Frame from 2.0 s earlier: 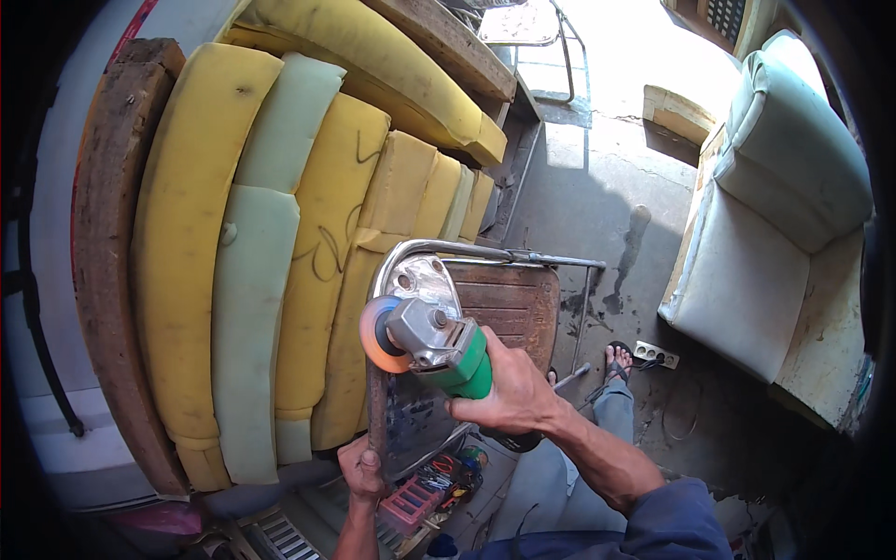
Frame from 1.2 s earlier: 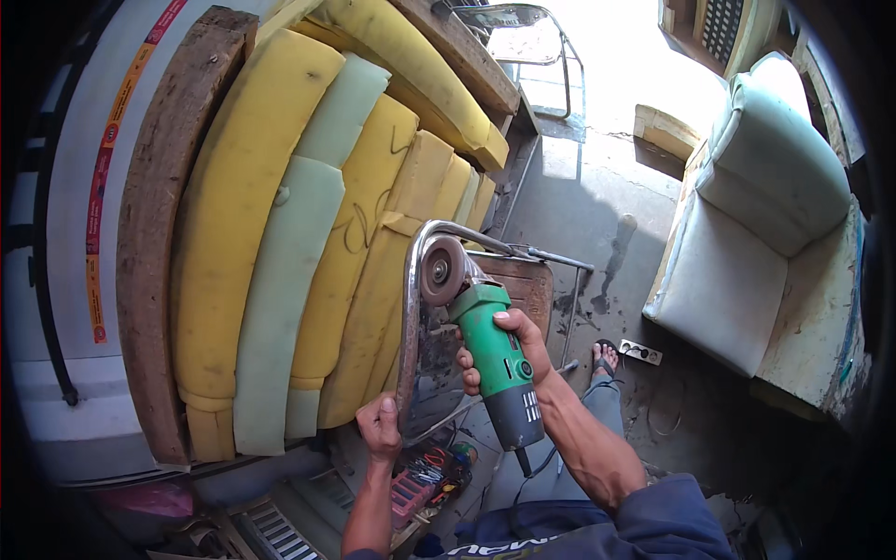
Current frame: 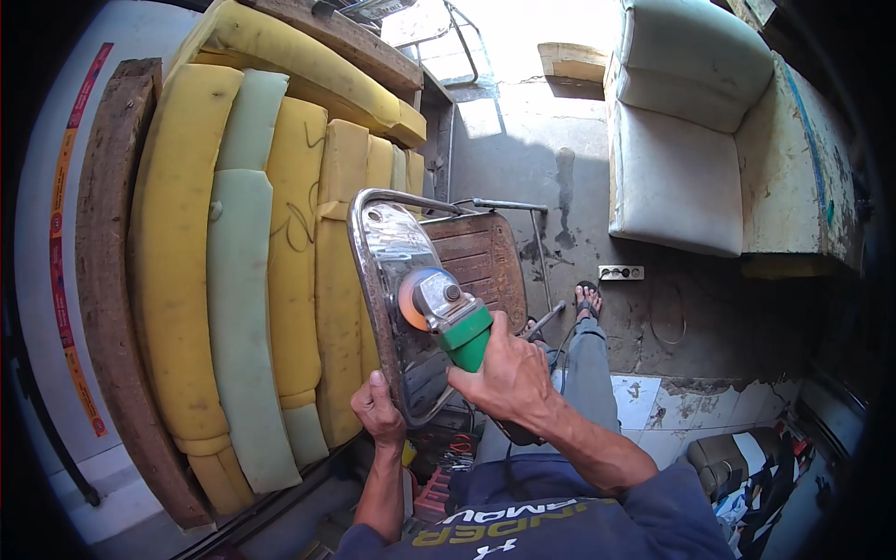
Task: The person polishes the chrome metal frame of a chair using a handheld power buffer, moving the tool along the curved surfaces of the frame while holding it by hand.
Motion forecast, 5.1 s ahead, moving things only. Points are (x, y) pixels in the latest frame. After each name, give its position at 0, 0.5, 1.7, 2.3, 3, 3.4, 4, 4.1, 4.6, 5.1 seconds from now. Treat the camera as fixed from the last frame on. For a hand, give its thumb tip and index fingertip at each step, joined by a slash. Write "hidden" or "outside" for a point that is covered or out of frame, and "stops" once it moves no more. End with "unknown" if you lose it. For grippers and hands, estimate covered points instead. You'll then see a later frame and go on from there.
green angle grinder with polishing disc: (468, 339) (464, 327) (473, 317) (470, 329) (462, 352) (473, 348) (482, 315) (488, 322) (494, 331) (476, 306)
chrome folding chair with rusty seat: (441, 266) (444, 262) (426, 265) stops
left hand: (371, 373)/(384, 402) (379, 378)/(386, 405) (366, 378)/(383, 405) (368, 375)/(386, 394) (363, 373)/(391, 363) (364, 371)/(395, 361) (364, 380)/(381, 398) (360, 383)/(380, 397) stops
right hand: (458, 368)/(491, 325) (455, 358)/(489, 313) (460, 346)/(498, 312) (454, 358)/(494, 326) (443, 376)/(483, 342) (455, 369)/(493, 342) (471, 335)/(483, 307) (476, 340)/(488, 313) (487, 345)/(507, 315) (469, 329)/(491, 303)

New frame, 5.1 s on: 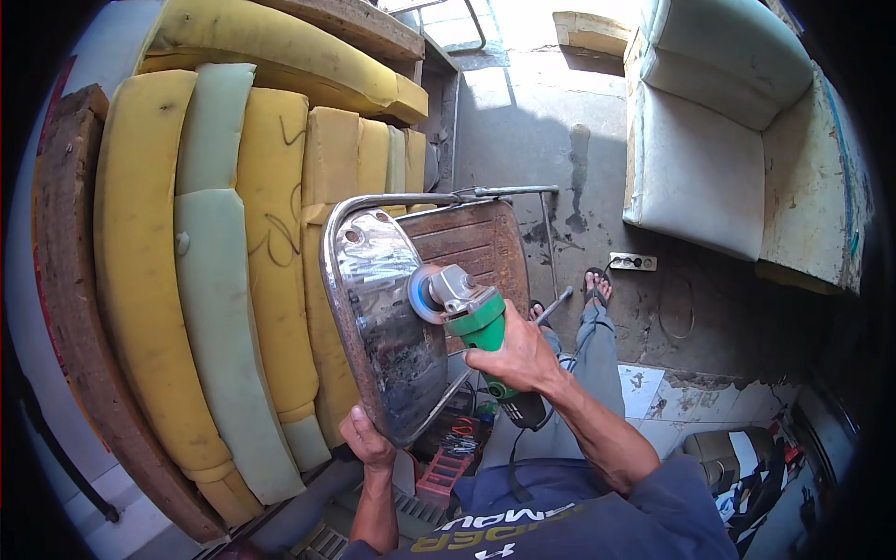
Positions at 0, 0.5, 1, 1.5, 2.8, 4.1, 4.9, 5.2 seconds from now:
green angle grinder with polishing disc: (479, 325) (481, 342) (485, 316) (469, 326) (468, 327) (471, 352) (475, 376) (482, 373)
left hand: (353, 410)/(379, 416) (358, 412)/(378, 423) (357, 412)/(378, 427) (359, 414)/(381, 428) (364, 408)/(386, 424) (363, 404)/(390, 408) (363, 403)/(394, 383) (370, 399)/(393, 390)
right hand: (471, 353)/(495, 318) (476, 374)/(498, 328) (476, 346)/(507, 307) (463, 352)/(492, 313) (451, 356)/(493, 320) (450, 379)/(493, 344) (456, 400)/(498, 367) (463, 395)/(504, 364)

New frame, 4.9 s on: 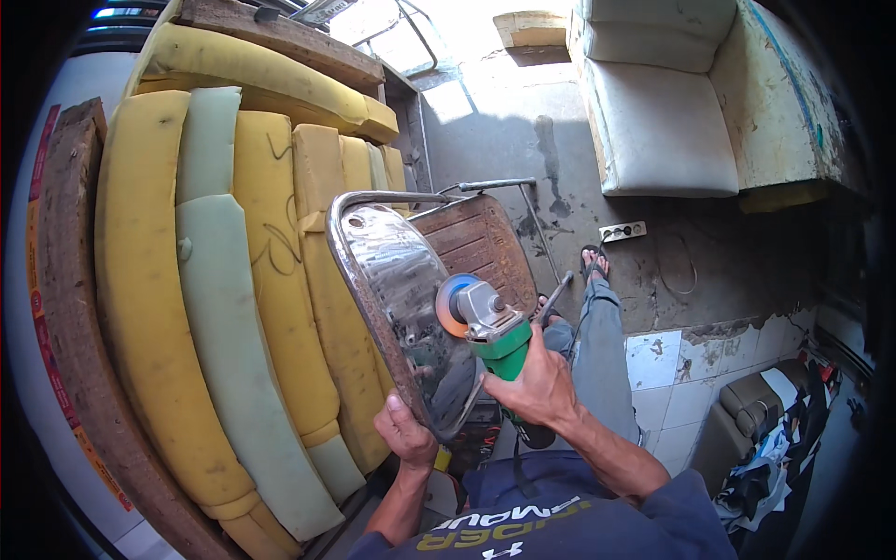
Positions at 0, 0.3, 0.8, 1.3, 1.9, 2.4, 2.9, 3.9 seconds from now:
green angle grinder with polishing disc: (501, 347) (508, 346) (507, 302) (489, 253) (479, 234) (520, 339) (509, 338) (475, 371)
chrome folding chair with rusty seat: (433, 274) (439, 273) (431, 267) (427, 264) (433, 271) (442, 276) (449, 288) (446, 286)
left hand: (391, 395)/(420, 372) (397, 394)/(420, 385) (397, 401)/(419, 417) (398, 408)/(423, 420) (395, 414)/(423, 408) (390, 402)/(414, 394) (377, 390)/(423, 370) (379, 387)/(412, 384)
right hand: (488, 375)/(522, 335) (494, 370)/(527, 333) (499, 326)/(527, 293) (487, 279)/(511, 243) (485, 259)/(507, 225) (514, 364)/(539, 329) (503, 364)/(529, 327) (471, 401)/(503, 358)

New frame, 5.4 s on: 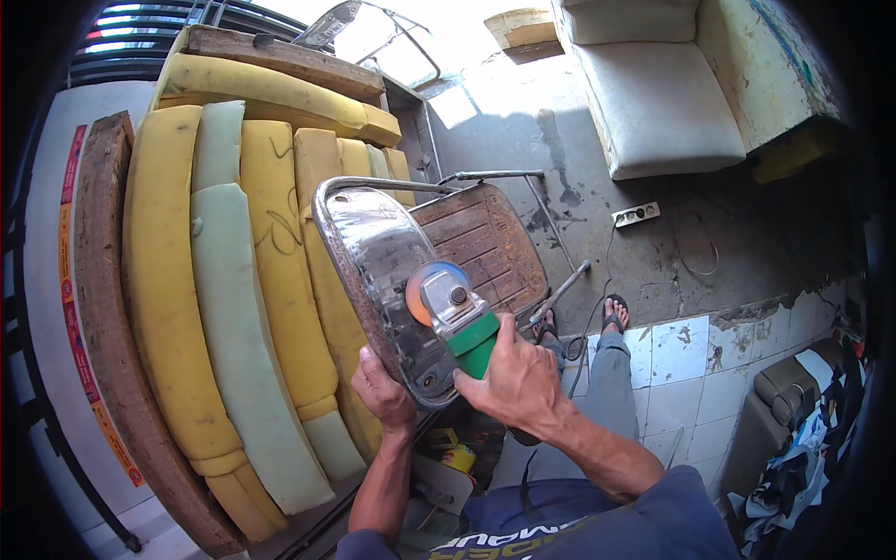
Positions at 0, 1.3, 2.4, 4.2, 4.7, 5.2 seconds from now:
green angle grinder with polishing disc: (472, 340) (458, 390) (464, 408) (484, 391) (493, 380) (488, 377)
chrome folding chair with rusty seat: (427, 252) (442, 278) (450, 288) (447, 283) stops
left hand: (361, 348)/(399, 354) (355, 333)/(375, 311) (353, 330)/(369, 307) (348, 332)/(369, 311) stops
right hand: (463, 372)/(499, 324) (445, 414)/(486, 376) (447, 433)/(488, 398) (470, 414)/(504, 378) (479, 408)/(514, 375) (469, 407)/(508, 372)

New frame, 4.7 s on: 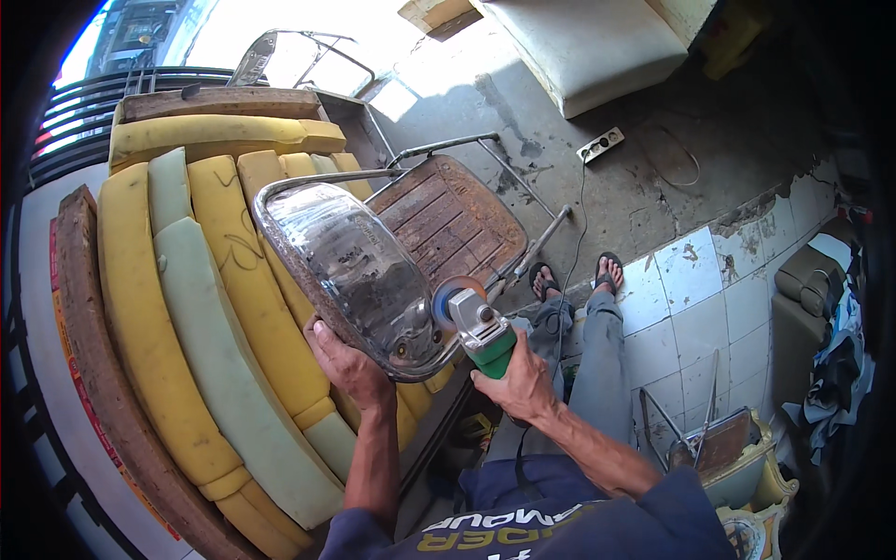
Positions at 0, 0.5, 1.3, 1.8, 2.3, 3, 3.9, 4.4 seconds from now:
green angle grinder with polishing disc: (484, 340) (476, 337) (460, 353) (472, 326) (464, 315) (460, 317) (450, 299) (448, 288)
chrome folding chair with rusty seat: (398, 248) (396, 245) (391, 242) (387, 246) (387, 240) stops
right hand: (477, 373)/(506, 329) (464, 374)/(497, 327) (450, 383)/(484, 334) (461, 361)/(495, 316) (450, 352)/(487, 310) (449, 350)/(484, 300) (443, 336)/(475, 287) (443, 328)/(474, 277)

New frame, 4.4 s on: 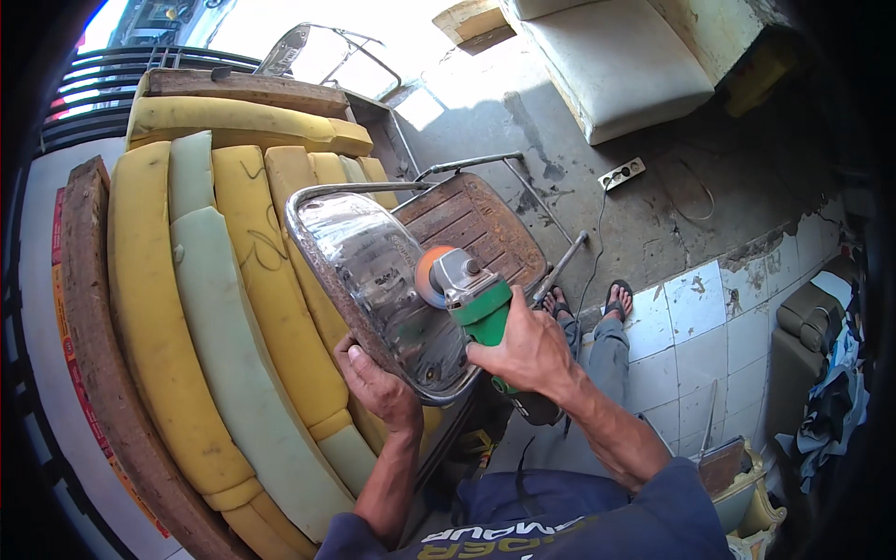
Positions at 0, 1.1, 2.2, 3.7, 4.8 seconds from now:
green angle grinder with polishing disc: (482, 311) (463, 287) (433, 300) (526, 342) (517, 305)
chrome folding chair with rusty seat: (419, 252) (411, 226) (404, 228) (414, 246) (415, 248)
right hand: (475, 351)/(507, 301) (469, 326)/(500, 278) (439, 336)/(473, 280) (522, 374)/(543, 321) (519, 335)/(533, 288)

